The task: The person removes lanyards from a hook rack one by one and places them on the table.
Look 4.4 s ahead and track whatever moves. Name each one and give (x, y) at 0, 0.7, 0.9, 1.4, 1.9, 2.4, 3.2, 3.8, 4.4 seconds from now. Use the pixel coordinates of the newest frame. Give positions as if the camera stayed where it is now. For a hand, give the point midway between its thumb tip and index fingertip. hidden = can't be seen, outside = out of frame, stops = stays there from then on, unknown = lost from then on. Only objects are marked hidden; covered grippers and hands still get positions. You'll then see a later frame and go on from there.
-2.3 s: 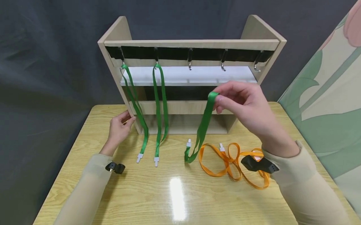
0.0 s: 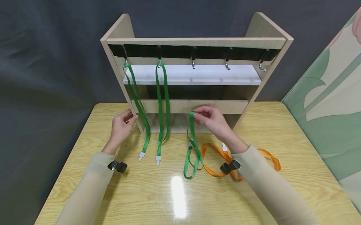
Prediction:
green lanyard with white clip: (193, 148) (192, 156) (192, 157) (192, 160) stops
right hand: (197, 114) (198, 137) (199, 144) (201, 160) (201, 166) (203, 170) (195, 143) (178, 94) (165, 74)

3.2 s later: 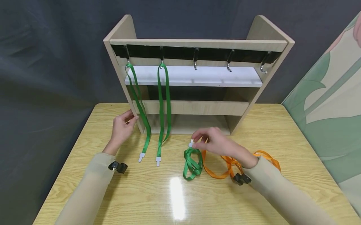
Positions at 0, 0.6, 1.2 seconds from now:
right hand: (196, 144) (179, 94) (167, 75)

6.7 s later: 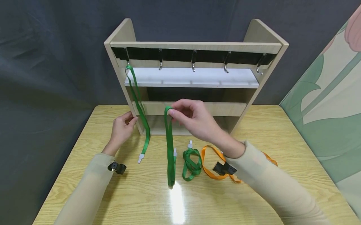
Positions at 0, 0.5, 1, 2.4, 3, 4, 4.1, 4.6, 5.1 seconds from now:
green lanyard with white clip: (170, 150) (171, 153) (172, 154) (172, 162) stops
right hand: (173, 114) (174, 117) (175, 121) (176, 149) (179, 162) (177, 159) (176, 156) (167, 137) (155, 106)

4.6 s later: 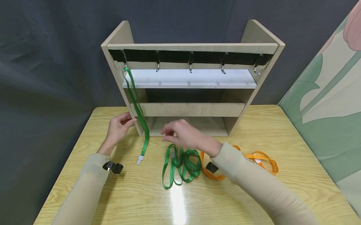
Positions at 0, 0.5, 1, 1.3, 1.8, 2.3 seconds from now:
right hand: (165, 138) (152, 107) (138, 85) (134, 79) (130, 76) (130, 76)

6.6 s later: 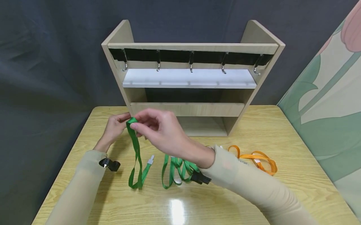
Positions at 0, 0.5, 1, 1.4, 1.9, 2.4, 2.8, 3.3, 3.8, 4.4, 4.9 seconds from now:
green lanyard with white clip: (138, 157) (142, 159) (144, 162) (144, 162) (145, 165) (145, 167) (145, 169) stops
right hand: (135, 125) (143, 124) (148, 123) (148, 126) (148, 136) (147, 145) (150, 156) (154, 166) (155, 166) stops

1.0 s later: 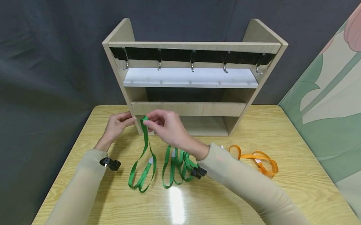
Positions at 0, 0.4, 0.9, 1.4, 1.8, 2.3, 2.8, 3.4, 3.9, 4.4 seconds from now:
green lanyard with white clip: (144, 161) (145, 161) (146, 164) (145, 166) (146, 169) stops
right hand: (148, 122) (149, 126) (149, 136) (148, 144) (151, 156) (154, 166) (156, 166) stops

